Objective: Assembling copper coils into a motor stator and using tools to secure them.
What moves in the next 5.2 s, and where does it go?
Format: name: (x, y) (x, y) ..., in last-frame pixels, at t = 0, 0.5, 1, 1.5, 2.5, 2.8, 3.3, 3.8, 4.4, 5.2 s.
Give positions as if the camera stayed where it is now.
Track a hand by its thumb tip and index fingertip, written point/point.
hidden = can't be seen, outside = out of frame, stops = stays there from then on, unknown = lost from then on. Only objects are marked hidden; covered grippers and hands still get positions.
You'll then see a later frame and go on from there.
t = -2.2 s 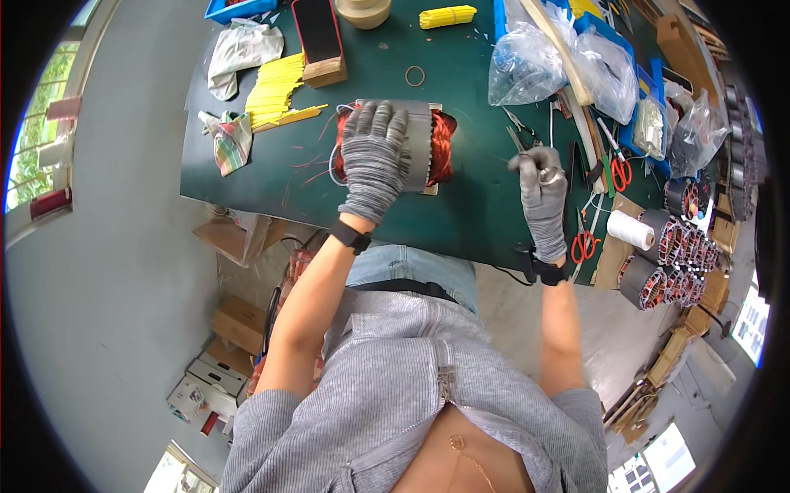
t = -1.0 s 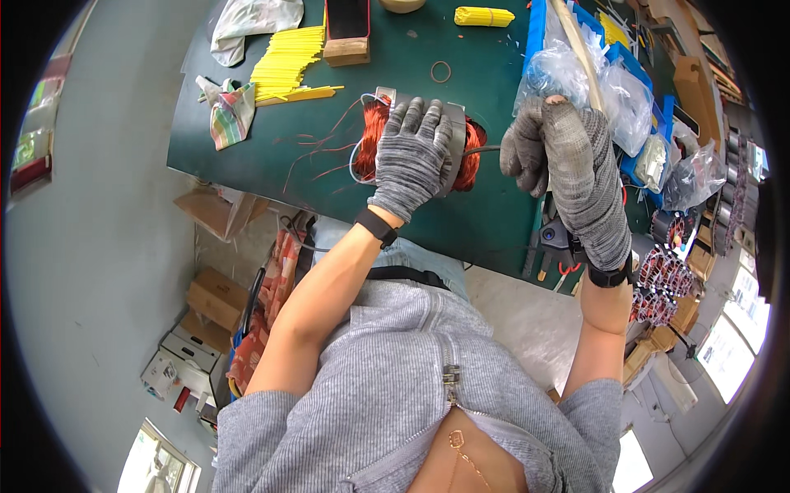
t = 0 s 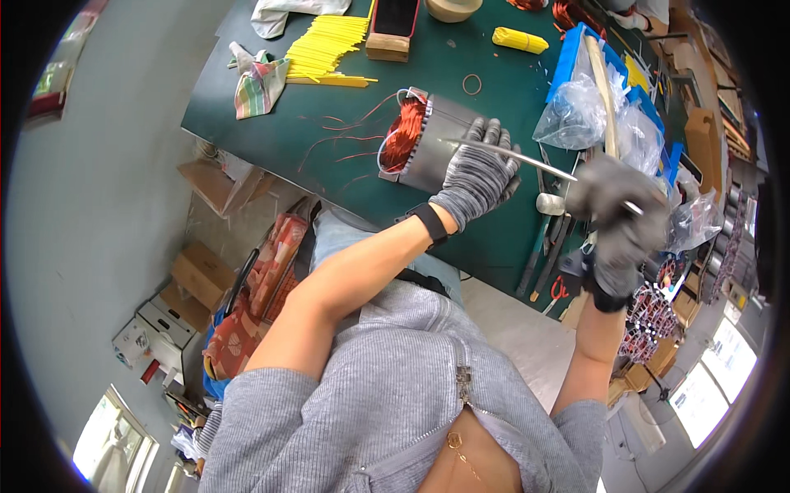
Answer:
motor stator with copper coils: (439, 144) (431, 165) (454, 147) (448, 148) (454, 150) (452, 149) (445, 140) (436, 162) (445, 145) (451, 150)
thin metal rod tool: (531, 161) (395, 97) (590, 212) (481, 236) (532, 179) (534, 184) (496, 133) (409, 98) (493, 140) (555, 180)
left hand: (514, 181)/(514, 142) (516, 175)/(520, 154) (421, 164)/(405, 119) (398, 144)/(404, 134) (414, 158)/(407, 126) (461, 139)/(463, 111) (506, 198)/(517, 180) (500, 191)/(500, 184) (376, 142)/(368, 116) (317, 94)/(335, 87)
right hand: (667, 191)/(600, 219) (378, 112)/(362, 107) (610, 207)/(608, 195) (477, 198)/(481, 202) (595, 181)/(553, 199) (614, 216)/(574, 224) (588, 140)/(551, 144) (395, 138)/(372, 112) (512, 210)/(518, 189) (575, 161)/(561, 177)

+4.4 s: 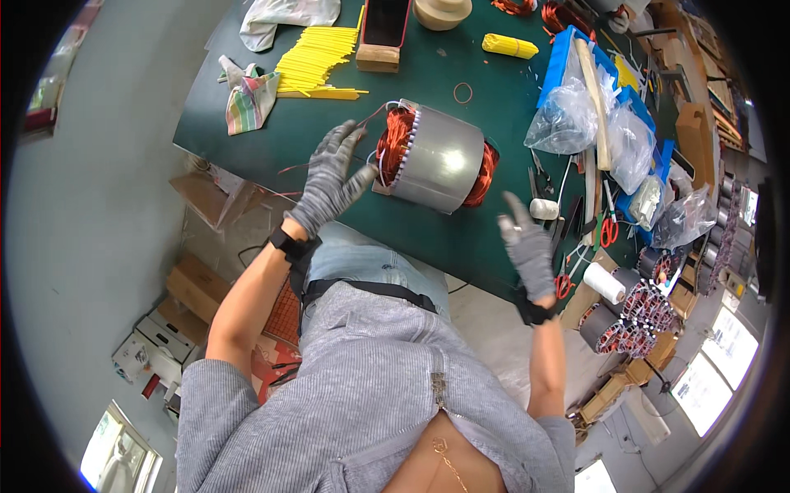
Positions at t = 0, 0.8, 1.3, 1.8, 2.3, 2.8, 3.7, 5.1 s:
motor stator with copper coils: (437, 158) (442, 162) (440, 163) (443, 161) (447, 162) (429, 151) (416, 177) (423, 202)
thin metal rod tool: (484, 155) (551, 190) (536, 207) (539, 194) (526, 202) (443, 184) (356, 114) (572, 210)
left hand: (367, 155)/(359, 130) (307, 110)/(325, 102) (442, 149)/(452, 125) (442, 154)/(450, 124) (442, 160)/(452, 129) (489, 194)/(499, 147) (484, 171)/(499, 164) (383, 190)/(386, 190)
right hand: (504, 217)/(510, 195) (566, 167)/(552, 183) (589, 218)/(549, 236) (589, 217)/(551, 243) (601, 236)/(576, 249) (519, 202)/(520, 217) (364, 144)/(368, 127) (468, 221)/(457, 233)

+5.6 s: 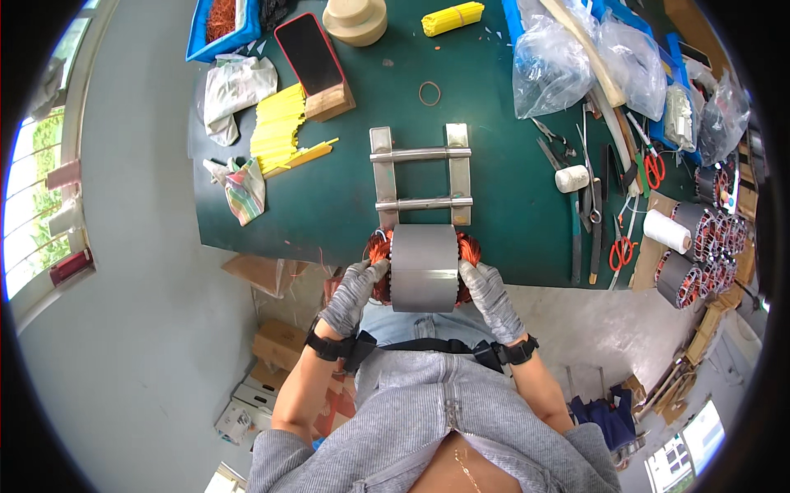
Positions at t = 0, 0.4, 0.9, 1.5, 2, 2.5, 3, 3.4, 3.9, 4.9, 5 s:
motor stator with copper coils: (423, 267) (421, 197) (425, 230) (392, 204) (366, 193) (382, 198) (412, 203) (429, 211) (433, 212) (415, 198) (418, 195)
metal roller stand: (421, 177) (421, 177) (422, 114) (472, 87) stops
white plastic tapping bar: (615, 131) (615, 131) (615, 131) (615, 131) (607, 132) (605, 126) (559, 196) (468, 176) (467, 187) (459, 143) (437, 159)
left hand: (384, 263)/(392, 268) (379, 192)/(384, 200) (392, 263)/(397, 254) (338, 214)/(358, 206) (310, 200)/(325, 198) (328, 206)/(342, 202) (369, 225)/(385, 217) (415, 261)/(410, 247) (419, 257)/(417, 251) (376, 219)/(379, 227) (373, 216)/(378, 227)
right hand: (463, 263)/(457, 278) (465, 195)/(469, 210) (437, 145)/(439, 124) (445, 197)/(449, 170) (621, 164)/(629, 167) (611, 167)/(623, 157) (542, 255)/(562, 202) (490, 222)/(478, 176) (491, 222)/(475, 179) (478, 199)/(471, 139) (474, 202)/(464, 150)

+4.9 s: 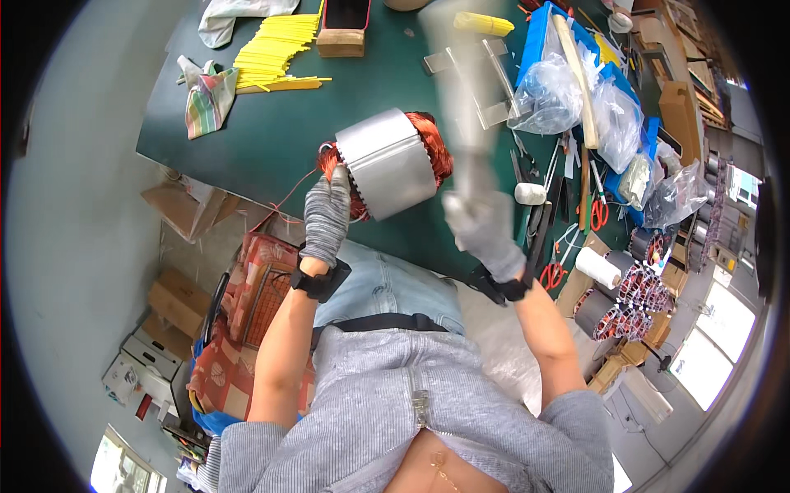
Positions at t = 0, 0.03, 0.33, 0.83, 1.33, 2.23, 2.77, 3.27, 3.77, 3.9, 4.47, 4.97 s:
motor stator with copper coils: (385, 163) (389, 161) (381, 153) (370, 131) (360, 171) (369, 172) (356, 156) (338, 145) (343, 184) (338, 184) (312, 167) (296, 165)
white plastic tapping bar: (468, 117) (438, 125) (428, 99) (452, 96) (431, 104) (393, 127) (397, 82) (411, 52) (387, 115) (365, 133) (311, 109) (320, 49)
left hand: (341, 169)/(336, 182) (339, 166)/(335, 181) (328, 158)/(322, 142) (345, 163)/(352, 166) (323, 193)/(344, 191) (334, 203)/(350, 209) (308, 166)/(330, 159) (325, 219)/(320, 195) (306, 215)/(320, 203) (298, 216)/(317, 199) (257, 178)/(279, 170) (241, 174)/(263, 166)
right hand: (466, 173)/(479, 118) (455, 177)/(463, 128) (448, 171)/(449, 124) (450, 162)/(459, 112) (445, 178)/(443, 130) (434, 172)/(418, 125) (424, 169)/(412, 126) (413, 147)/(407, 91) (432, 174)/(408, 134) (423, 194)/(410, 145) (367, 162)/(339, 126) (363, 143)/(342, 107)

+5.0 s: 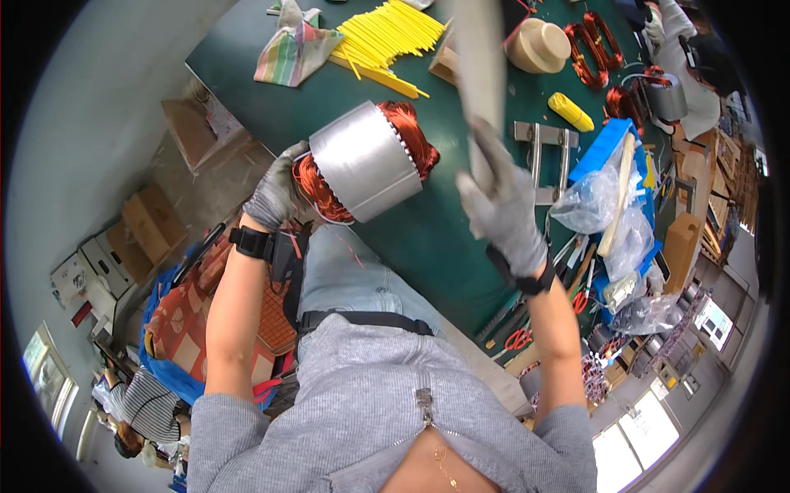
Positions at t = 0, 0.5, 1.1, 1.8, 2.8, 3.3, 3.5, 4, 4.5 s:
motor stator with copper coils: (365, 161) (363, 162) (388, 196) (402, 214) (419, 197) (414, 188) (407, 178) (408, 189) (401, 206)
white plastic tapping bar: (481, 92) (454, 126) (463, 199) (515, 121) (480, 178) (573, 195) (528, 147) (493, 185) (492, 188)
left hand: (305, 142)/(331, 145) (305, 141)/(325, 147) (355, 152)/(354, 129) (409, 243)/(389, 202) (418, 227)/(420, 179) (415, 205)/(410, 154) (369, 181)/(337, 155) (365, 195)/(382, 198) (349, 196)/(370, 208)
right hand: (448, 181)/(444, 137) (453, 193)/(456, 146) (454, 262)/(462, 247) (492, 168)/(502, 163) (472, 236)/(478, 198) (475, 235)/(494, 200) (498, 205)/(522, 159) (480, 229)/(493, 189) (462, 254)/(482, 219)

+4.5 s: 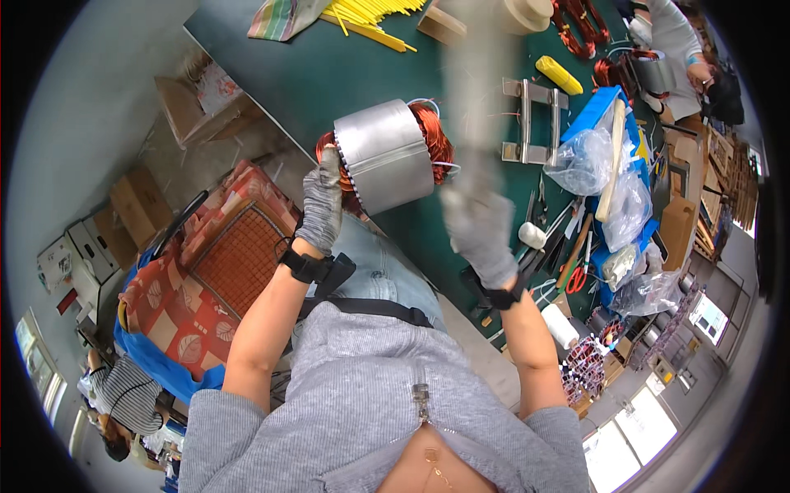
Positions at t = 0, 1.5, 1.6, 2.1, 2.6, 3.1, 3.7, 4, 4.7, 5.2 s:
motor stator with copper coils: (384, 155) (366, 149) (362, 148) (356, 135) (344, 121) (340, 101) (339, 119) (331, 112) (317, 104) (319, 110)
white plastic tapping bar: (476, 113) (424, 109) (437, 103) (424, 80) (435, 31) (416, 52) (436, 87) (409, 49) (378, 9) (465, 197)
left hand: (329, 143)/(352, 161) (325, 160)/(338, 156) (319, 157)/(330, 150) (298, 126)/(317, 123) (277, 101)/(311, 109) (297, 110)/(313, 100) (284, 113)/(312, 110) (270, 102)/(301, 99) (257, 88)/(281, 87) (261, 97)/(293, 98)
right hand: (450, 190)/(469, 142) (430, 184)/(431, 137) (443, 153)/(441, 114) (416, 162)/(423, 112) (411, 103)/(416, 51) (419, 117)/(422, 75) (435, 148)/(447, 104) (410, 121)/(412, 71) (388, 98)/(391, 52) (459, 243)/(480, 218)

